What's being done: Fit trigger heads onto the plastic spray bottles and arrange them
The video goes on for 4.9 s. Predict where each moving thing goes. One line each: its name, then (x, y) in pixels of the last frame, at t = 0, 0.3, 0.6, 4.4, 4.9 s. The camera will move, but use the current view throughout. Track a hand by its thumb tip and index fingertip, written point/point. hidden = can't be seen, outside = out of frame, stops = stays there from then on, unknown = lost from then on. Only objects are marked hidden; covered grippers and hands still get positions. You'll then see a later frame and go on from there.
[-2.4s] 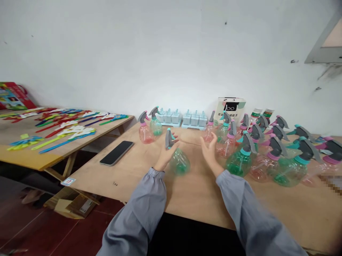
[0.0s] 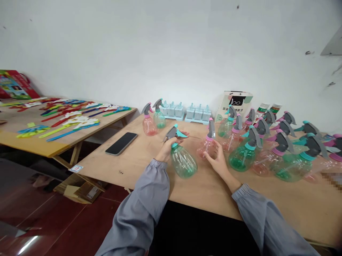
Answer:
light green spray bottle with teal collar: (182, 156) (178, 156) (152, 144) (139, 130) (139, 130)
dark green spray bottle with teal collar: (244, 154) (244, 154) (244, 154) (214, 153) (214, 151)
left hand: (180, 141)/(184, 133) (177, 139)/(179, 136) (155, 129)/(152, 123) unknown
right hand: (204, 152)/(213, 140) (205, 152)/(213, 140) (204, 154)/(212, 141) (210, 151)/(219, 142) (210, 152)/(220, 143)

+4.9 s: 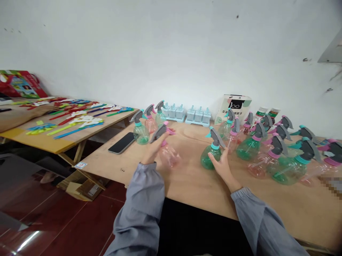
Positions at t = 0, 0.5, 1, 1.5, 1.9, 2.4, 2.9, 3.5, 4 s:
dark green spray bottle with teal collar: (212, 153) (211, 153) (211, 153) (207, 154) (196, 151) (196, 158) (200, 164) stops
pink spray bottle with pink collar: (231, 139) (231, 139) (231, 139) (231, 139) (231, 139) (220, 141) (213, 144) stops
right hand: (208, 153)/(218, 145) (208, 153)/(219, 145) (208, 153)/(218, 145) (200, 161)/(208, 147) (226, 144)/(241, 137) (211, 147)/(223, 139) (205, 152)/(215, 141) stops

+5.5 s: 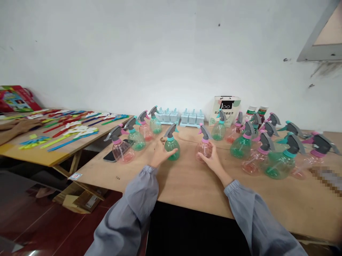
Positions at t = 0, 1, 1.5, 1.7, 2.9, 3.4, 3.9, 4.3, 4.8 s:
dark green spray bottle with teal collar: (172, 145) (170, 122) stops
pink spray bottle with pink collar: (205, 146) (202, 146) (186, 152) (183, 153) (187, 161) (187, 164) (184, 164) (183, 164) (181, 159)
light green spray bottle with teal collar: (219, 128) (219, 128) (219, 128) (219, 128) (209, 149) stops
left hand: (176, 149)/(167, 137) (178, 122)/(178, 122) (191, 142)/(187, 133) (186, 136)/(184, 132) (186, 141)/(188, 140) (188, 148)/(190, 145) (186, 147)/(187, 146) (185, 148)/(186, 148) (182, 144)/(184, 143)
right hand: (198, 154)/(207, 142) (195, 155)/(205, 142) (199, 147)/(205, 138) (214, 128)/(228, 123) (207, 154)/(215, 143) stops

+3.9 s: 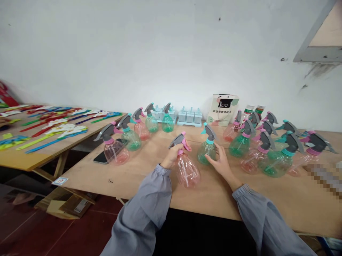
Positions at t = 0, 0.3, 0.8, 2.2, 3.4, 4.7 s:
pink spray bottle with pink collar: (186, 165) (185, 165) (182, 160) (162, 127) stops
light green spray bottle with teal collar: (207, 149) (207, 148) (207, 149) (205, 150) (189, 159) (187, 157)
pink spray bottle with pink collar: (254, 156) (254, 156) (254, 156) (254, 156) hidden (221, 155)
left hand: (186, 147)/(187, 145) (185, 148)/(186, 147) (182, 143)/(183, 142) (165, 128)/(157, 124) (188, 142)/(190, 138) (181, 141)/(182, 138)

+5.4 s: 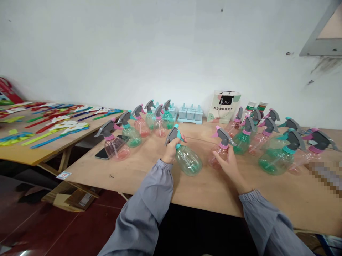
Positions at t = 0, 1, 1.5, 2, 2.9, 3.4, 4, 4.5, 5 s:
light green spray bottle with teal collar: (186, 155) (149, 134) (152, 131) stops
pink spray bottle with pink collar: (220, 153) (219, 152) (219, 152) (201, 152) (189, 156) (189, 155) (190, 155) (190, 154) (148, 151)
green spray bottle with pink collar: (242, 139) (242, 139) (242, 139) (242, 139) (219, 143) (211, 146) stops
left hand: (182, 138)/(182, 138) (155, 129)/(143, 126) (157, 128)/(143, 122) (210, 143)/(201, 130) (184, 140)/(184, 136) (183, 141)/(183, 138) (185, 141)/(185, 137) (184, 140)/(183, 139) (151, 133)/(146, 132)
right hand: (214, 151)/(221, 144) (214, 151)/(220, 145) (213, 153)/(220, 144) (197, 162)/(202, 144) (216, 144)/(224, 136) (209, 148)/(216, 139) stops

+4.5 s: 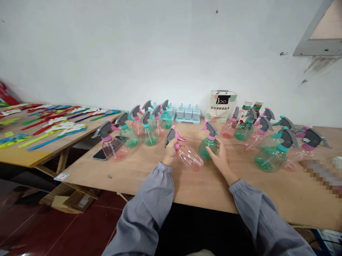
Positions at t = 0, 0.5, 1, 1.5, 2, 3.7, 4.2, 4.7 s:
pink spray bottle with pink collar: (188, 154) (146, 151) (136, 145) (137, 142) stops
green spray bottle with pink collar: (208, 145) (208, 144) (208, 145) (207, 145) (198, 149) (193, 159) stops
pink spray bottle with pink collar: (230, 126) (230, 126) (230, 126) (230, 126) (230, 126) hidden (215, 139) hidden
left hand: (181, 140)/(181, 138) (148, 133)/(144, 132) (140, 128)/(131, 126) (151, 140)/(131, 132) (200, 136)/(194, 128) (191, 139)/(190, 138) (189, 140)/(191, 137) (190, 140)/(191, 140)
right hand: (207, 147)/(213, 138) (207, 147)/(213, 138) (207, 147)/(214, 138) (205, 148)/(212, 139) (202, 152)/(206, 140) unknown

